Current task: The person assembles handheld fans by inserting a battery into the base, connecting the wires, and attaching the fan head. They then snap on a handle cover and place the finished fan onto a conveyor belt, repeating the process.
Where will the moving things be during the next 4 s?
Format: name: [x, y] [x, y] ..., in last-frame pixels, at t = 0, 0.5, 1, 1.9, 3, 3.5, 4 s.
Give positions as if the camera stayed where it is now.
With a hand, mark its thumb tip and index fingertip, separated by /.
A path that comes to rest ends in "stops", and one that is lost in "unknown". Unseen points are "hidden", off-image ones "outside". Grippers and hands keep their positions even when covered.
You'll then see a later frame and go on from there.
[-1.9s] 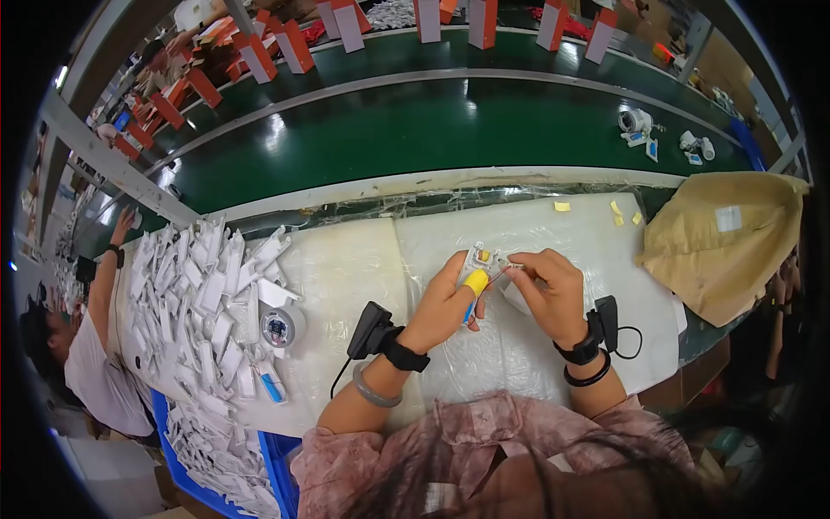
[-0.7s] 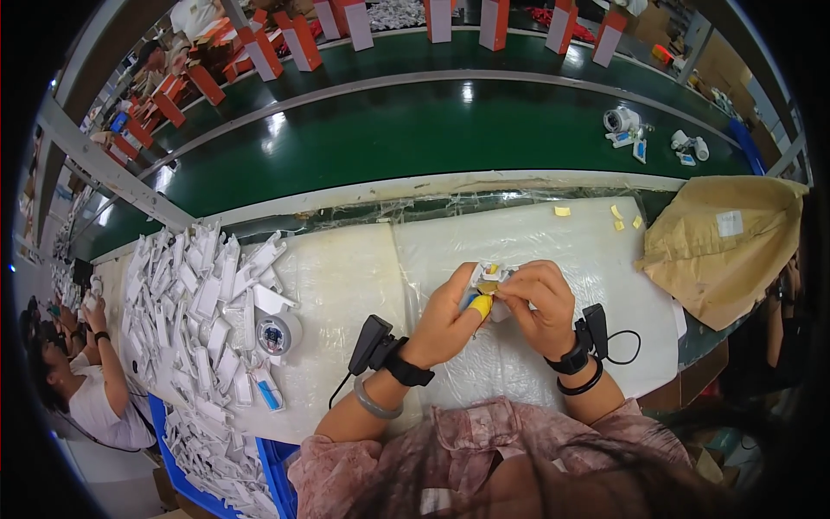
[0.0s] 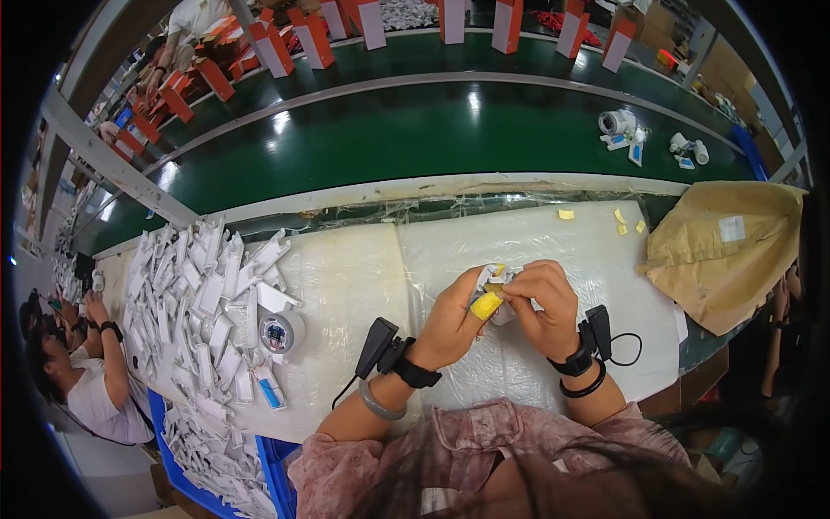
white handheld fan with blue battery: [494, 288] [492, 292] [474, 285] [512, 290] [464, 286] [432, 266] [427, 264]
left hand: [495, 297]/[498, 273] [486, 294]/[494, 277] [426, 258]/[470, 261] [493, 316]/[496, 312] [471, 267]/[472, 261] [425, 248]/[441, 248] [424, 246]/[427, 240]
right hand: [509, 295]/[511, 289] [503, 300]/[504, 292] [491, 322]/[490, 260] [535, 284]/[526, 245] [509, 280]/[518, 251] [461, 336]/[470, 324] [462, 339]/[462, 328]

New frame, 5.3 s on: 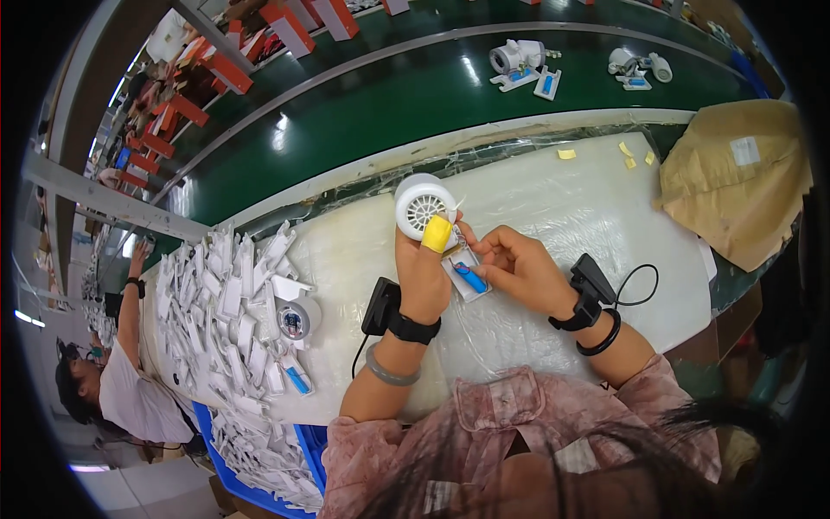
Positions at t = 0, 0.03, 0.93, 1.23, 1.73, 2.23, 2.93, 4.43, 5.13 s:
white handheld fan with blue battery: [438, 231] [440, 230] [416, 224] [417, 224] [417, 227] [417, 228] [426, 230] stops
left hand: [436, 216]/[446, 207] [437, 217]/[447, 207] [408, 206]/[423, 200] [411, 208]/[422, 199] [412, 211]/[414, 202] [418, 212]/[412, 210] [424, 214]/[421, 210] [432, 215]/[427, 209] [430, 215]/[430, 210]
right hand: [480, 272]/[484, 254] [480, 273]/[483, 254] [479, 285]/[474, 272] [476, 282]/[470, 272] [474, 277]/[475, 274] [468, 273]/[468, 255] [478, 280]/[466, 252] [469, 278]/[466, 261] [475, 280]/[465, 262]

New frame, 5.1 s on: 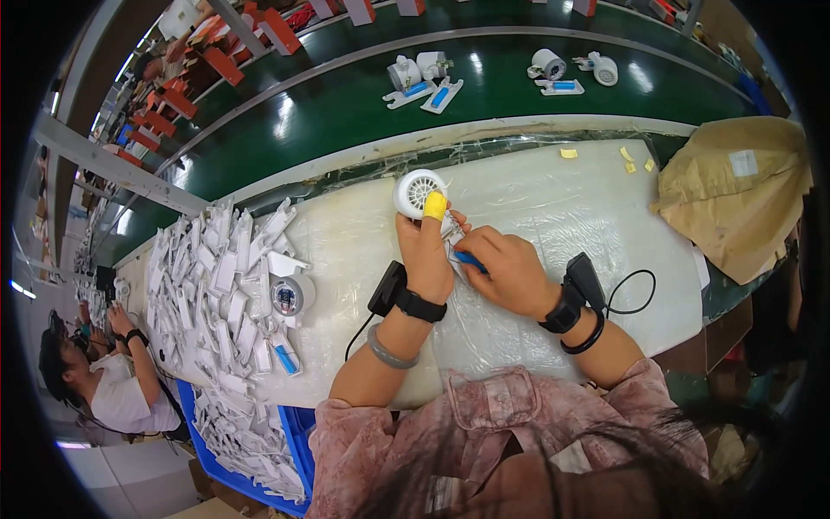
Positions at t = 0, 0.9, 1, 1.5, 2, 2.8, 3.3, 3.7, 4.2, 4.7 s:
white handheld fan with blue battery: [432, 213] [449, 198] [447, 198] [387, 198] [420, 176] [414, 198] [408, 203] [416, 200] stops
white plastic handle cover: hidden hidden hidden hidden [240, 322] [515, 224] [491, 227] [465, 205] [450, 195] [445, 189]
left hand: [433, 198]/[432, 195] [453, 198]/[442, 195] [455, 198]/[444, 195] [417, 163]/[412, 165] [428, 169]/[427, 170] [404, 177]/[412, 174] [398, 184]/[404, 178] [407, 184]/[405, 179] [419, 186]/[409, 180] [411, 187]/[407, 179]
right hand: [471, 268]/[464, 248] [483, 260]/[477, 246] [481, 259]/[476, 244] [312, 296]/[298, 281] [257, 333]/[255, 330] [527, 225]/[528, 202] [506, 250]/[504, 219] [471, 213]/[462, 199] [460, 220]/[461, 191] [460, 221]/[464, 185]

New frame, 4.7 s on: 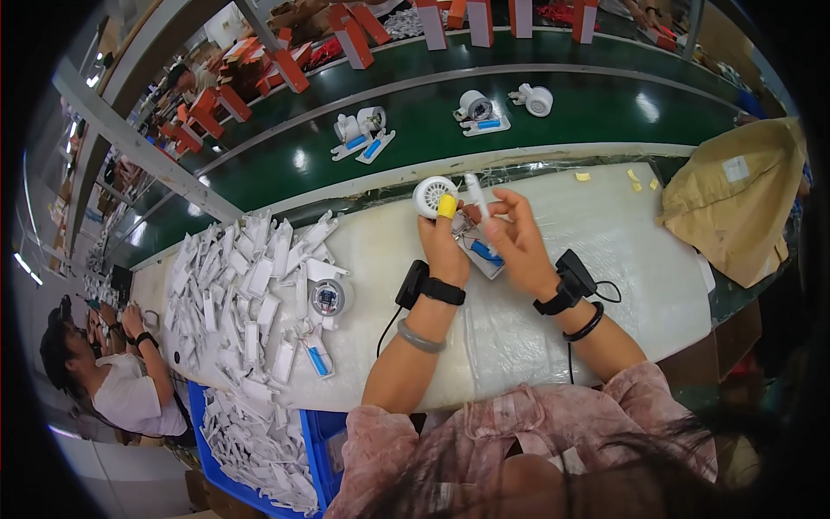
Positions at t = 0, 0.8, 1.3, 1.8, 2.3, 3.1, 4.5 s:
white handheld fan with blue battery: [450, 217] [453, 215] [451, 214] [470, 200] [461, 201] [364, 125] [345, 132]
white plastic handle cover: [477, 200] [484, 223] [472, 233] [491, 237] [484, 233] hidden [321, 139]
white fan with open battery handle: [348, 135] [348, 135] [348, 135] [348, 135] [348, 135] [348, 135] [425, 213]
white fan with open battery handle: [373, 130] [373, 130] [373, 130] [373, 130] [373, 130] [373, 130] [451, 188]
left hand: [445, 201]/[441, 195] [451, 198]/[447, 190] [450, 198]/[448, 191] [484, 217]/[460, 185] [467, 211]/[447, 176] [368, 132]/[339, 124] [382, 178]/[387, 167]
right hand: [491, 227]/[493, 198] [495, 235]/[492, 221] [478, 260]/[478, 226] [488, 258]/[491, 224] [487, 244]/[475, 249] [482, 277]/[472, 274] [486, 290]/[484, 298]

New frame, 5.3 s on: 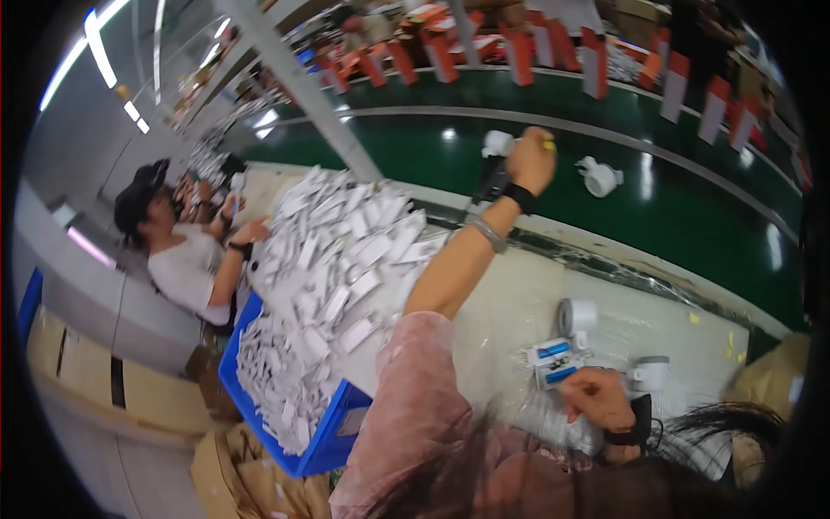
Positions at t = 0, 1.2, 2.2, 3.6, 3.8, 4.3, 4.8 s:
white fan with open battery handle: [529, 145] [620, 379] [648, 340] [667, 342] [672, 341] stops
left hand: [547, 149]/[545, 139] [624, 353]/[648, 323] [619, 335]/[637, 319] [614, 360]/[632, 336] [621, 364]/[640, 336] [628, 358]/[646, 329] [629, 342]/[638, 332]
right hand: [562, 393]/[561, 398] [628, 365]/[621, 355] [641, 349]/[649, 340] [637, 356]/[645, 353] [639, 357]/[647, 353] [641, 358]/[649, 352] [635, 356]/[641, 348]

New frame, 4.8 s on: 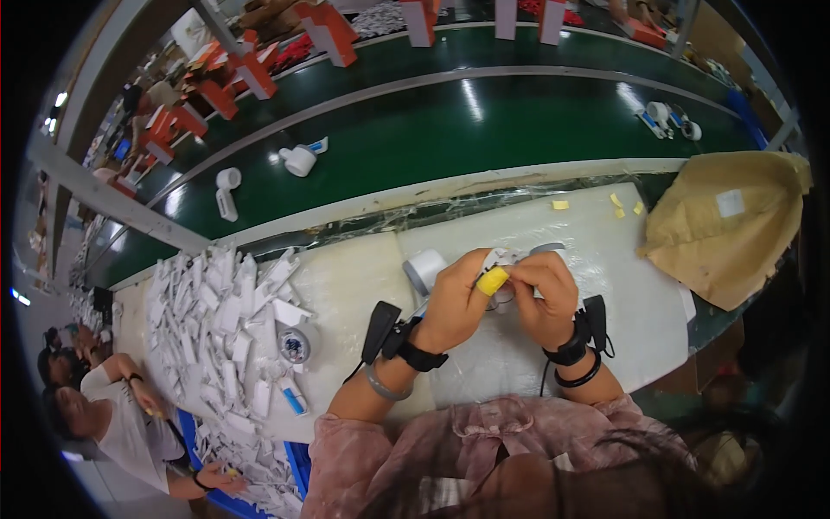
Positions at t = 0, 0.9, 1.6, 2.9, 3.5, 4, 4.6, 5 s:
white fan with open battery handle: [501, 275] [199, 211] stops
white fan with open battery handle: [302, 157] [286, 158] [337, 149] [512, 307] [477, 272] [480, 273] [490, 279] [489, 280]
left hand: [496, 271]/[503, 255] [283, 168]/[258, 153] [323, 132]/[332, 131] [479, 289]/[486, 254] [462, 249]/[487, 246] [468, 282]/[485, 249] [482, 298]/[495, 270] [484, 299]/[492, 275]
right hand: [513, 279]/[512, 270] [511, 267]/[508, 257] [510, 275]/[508, 260] [534, 299]/[529, 315] [514, 273]/[520, 262] [512, 280]/[516, 269] [510, 287]/[511, 280] [508, 286]/[510, 281]

